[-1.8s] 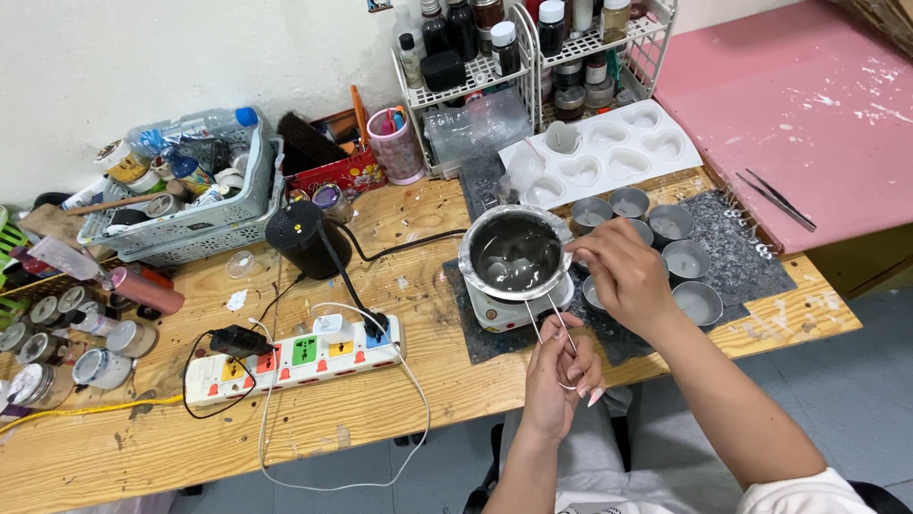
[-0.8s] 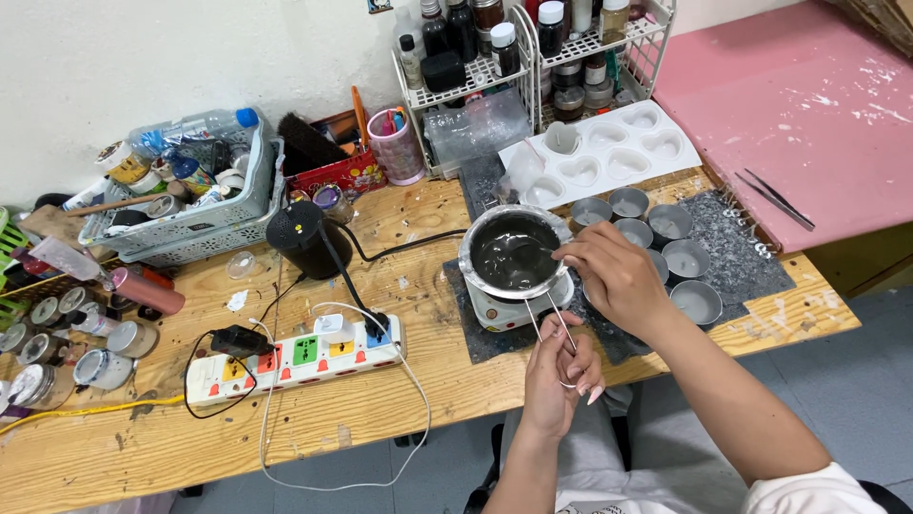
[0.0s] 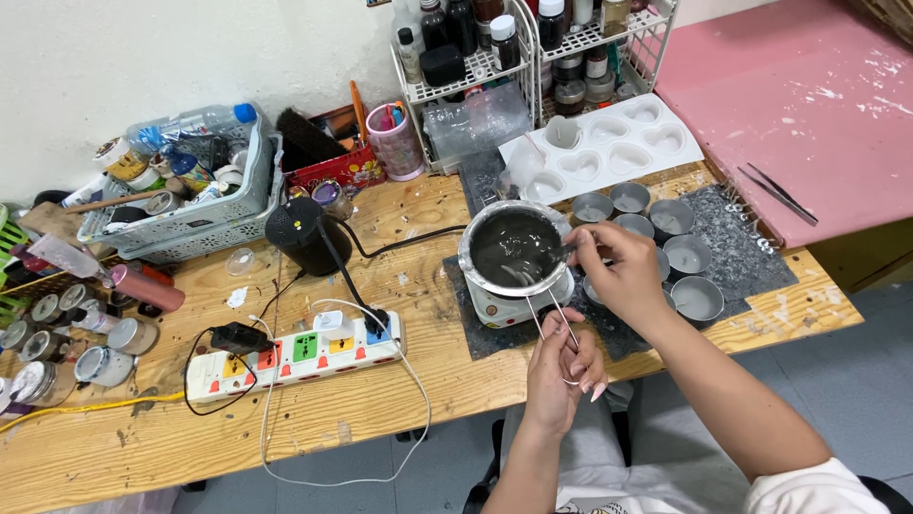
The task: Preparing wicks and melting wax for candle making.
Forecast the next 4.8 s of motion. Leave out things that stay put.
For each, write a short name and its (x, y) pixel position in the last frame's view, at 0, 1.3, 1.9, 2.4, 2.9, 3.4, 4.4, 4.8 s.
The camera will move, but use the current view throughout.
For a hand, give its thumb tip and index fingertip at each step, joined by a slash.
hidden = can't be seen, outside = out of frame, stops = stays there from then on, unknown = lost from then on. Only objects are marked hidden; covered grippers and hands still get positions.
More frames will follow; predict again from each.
metal spoon: (549, 258) (549, 247) (546, 269) (547, 264) (548, 249) (545, 225) (550, 238) (546, 240)
right hand: (578, 237)/(569, 241) (575, 260)/(564, 245) (570, 261)/(560, 255) (575, 266)/(559, 254) (570, 258)/(562, 249) (579, 233)/(571, 221) (592, 236)/(582, 233) (574, 261)/(563, 246)

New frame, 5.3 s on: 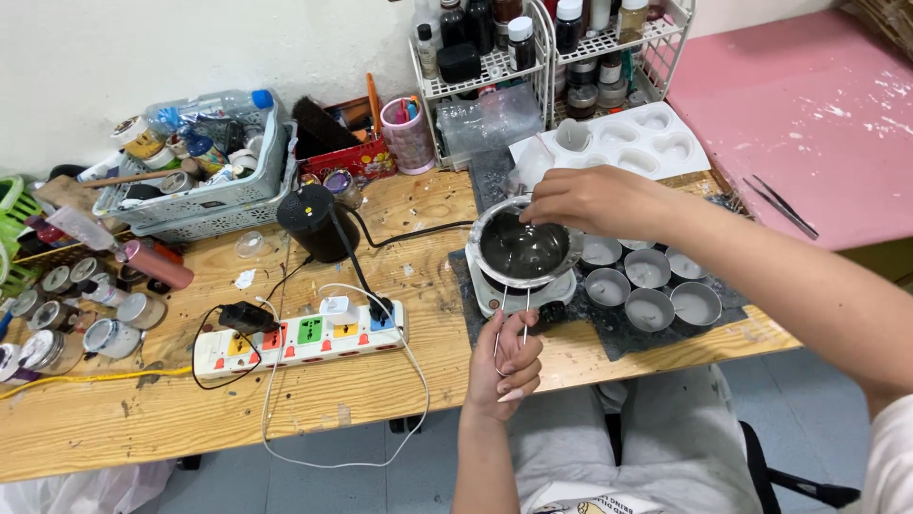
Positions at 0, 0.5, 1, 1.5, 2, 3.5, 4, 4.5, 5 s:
metal spoon: (525, 228) (539, 221) (548, 231) (552, 222) (556, 241) (578, 222) stops
left hand: (496, 311)/(529, 320) (505, 310)/(537, 328) (511, 311)/(544, 327) (518, 313)/(554, 328) (516, 311)/(552, 327) (430, 286)/(436, 276) stops
right hand: (544, 221)/(529, 212) (588, 228)/(556, 226) (600, 222)/(563, 220) (609, 223)/(565, 217) (608, 259)/(575, 241) (563, 286)/(554, 276) (560, 268)/(547, 256) (567, 287)/(559, 278) (563, 286)/(557, 278)

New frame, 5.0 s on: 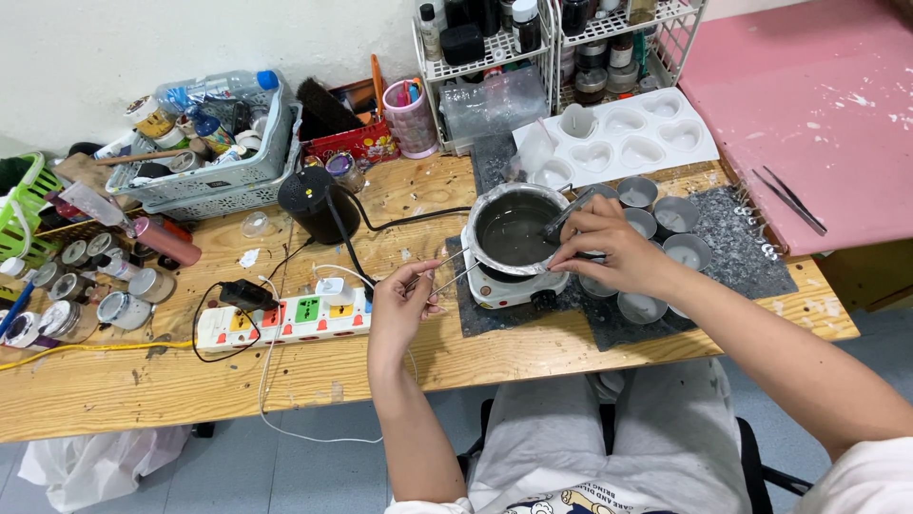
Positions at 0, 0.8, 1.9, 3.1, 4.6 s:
black tweezers: (792, 200) (792, 200) (792, 200) (792, 200) (719, 213)
left hand: (431, 274)/(440, 262) (430, 273)/(438, 262) (433, 277)/(441, 265) (536, 331)/(556, 321) (545, 328)/(572, 321)
right hand: (560, 277)/(554, 268) (549, 247)/(550, 239) (545, 240)/(545, 231) (755, 206)/(748, 195) (732, 227)/(710, 213)

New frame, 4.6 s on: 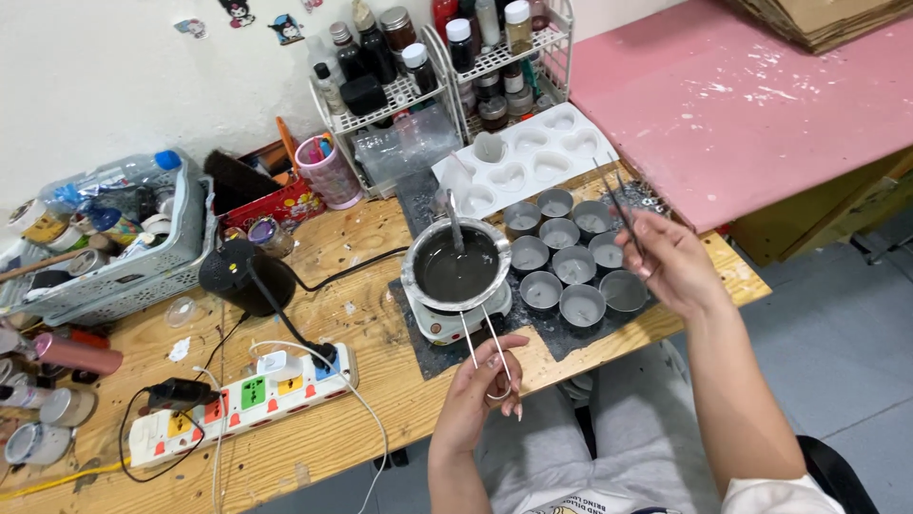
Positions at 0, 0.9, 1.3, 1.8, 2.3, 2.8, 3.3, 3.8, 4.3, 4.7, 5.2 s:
black tweezers: (625, 217) (528, 245) (528, 251) (523, 259) (535, 249) (525, 258) (525, 262) (527, 269) (520, 269) (516, 270) (517, 278)
left hand: (497, 356)/(521, 343) (436, 342)/(468, 360) (435, 340)/(465, 360) (439, 340)/(470, 357) (439, 339)/(470, 357) (441, 337)/(474, 356) (444, 337)/(477, 354) (449, 335)/(484, 354) (454, 333)/(493, 348) stops
right hand: (641, 223)/(621, 214) (552, 249)/(538, 235) (550, 255)/(540, 246) (549, 263)/(540, 256) (553, 245)/(547, 238) (547, 248)/(550, 260) (550, 258)/(547, 251) (556, 267)/(548, 259) (551, 269)/(548, 263) (548, 271)/(544, 265) (542, 278)/(537, 270)

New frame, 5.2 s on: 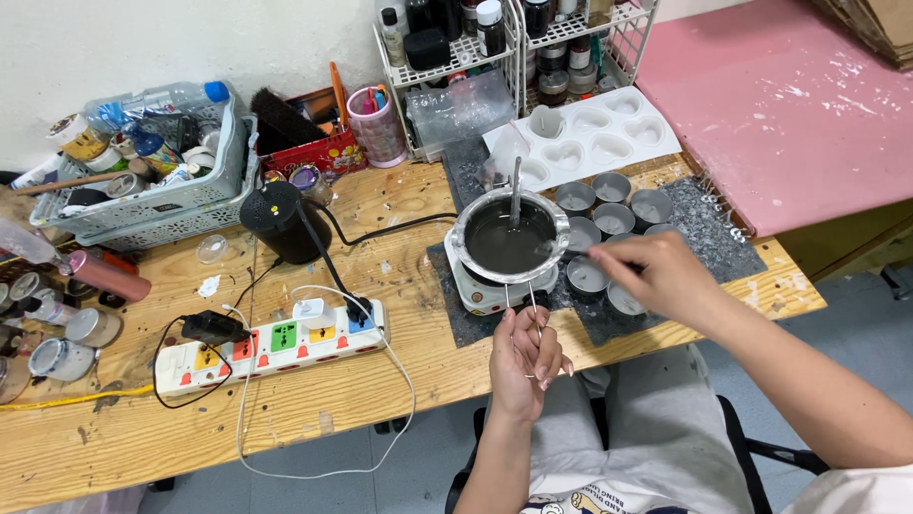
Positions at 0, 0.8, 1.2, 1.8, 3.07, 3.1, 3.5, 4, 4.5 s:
black tweezers: (591, 256) (575, 264) (568, 229) (552, 236) (555, 209) (556, 209) (556, 199) (565, 205) (564, 206)
right hand: (598, 263)/(592, 255) (598, 265)/(591, 258) (586, 224)/(591, 223) (560, 244)/(590, 253) (558, 214)/(558, 209) (559, 214)/(559, 210) (564, 205)/(561, 196) (590, 195)/(588, 193) (567, 214)/(564, 206)

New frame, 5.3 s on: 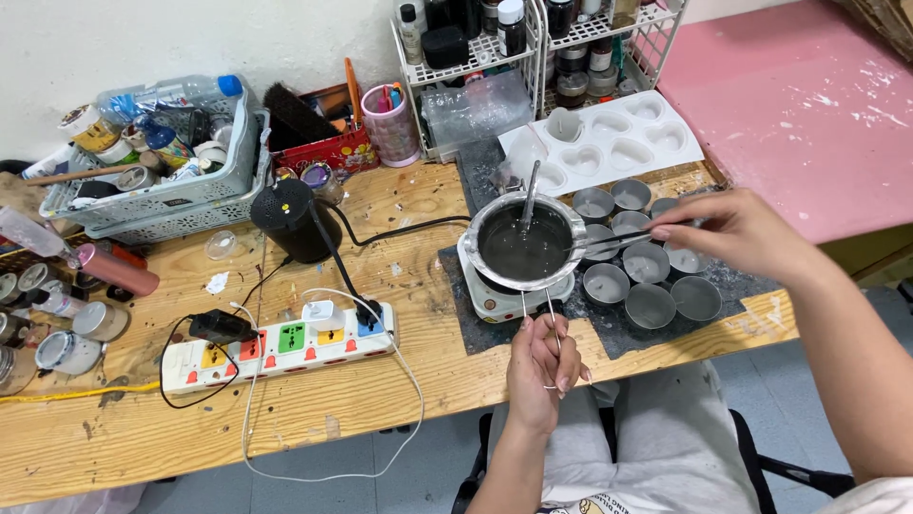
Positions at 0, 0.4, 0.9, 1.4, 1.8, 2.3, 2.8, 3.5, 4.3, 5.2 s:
metal spoon: (529, 197) (529, 197) (529, 197) (529, 197) (534, 214) (566, 232) (566, 235) (574, 248) (567, 245) (561, 239)
black tweezers: (623, 237) (822, 155) (776, 191) stops
left hand: (523, 317)/(563, 335) (520, 320)/(561, 339) (521, 321)/(562, 341) (521, 321)/(561, 339) (527, 320)/(567, 337) (534, 322)/(576, 338) (533, 321)/(576, 338) (536, 321)/(577, 338) (540, 325)/(581, 340) (544, 322)/(581, 337)
right hand: (665, 238)/(652, 228) (831, 174)/(822, 172) (788, 218)/(796, 211) (588, 194)/(608, 154) (543, 194)/(538, 188) (587, 228)/(581, 221) (615, 216)/(602, 216) (598, 234)/(588, 236) (588, 243)/(582, 240) (594, 242)/(590, 235)

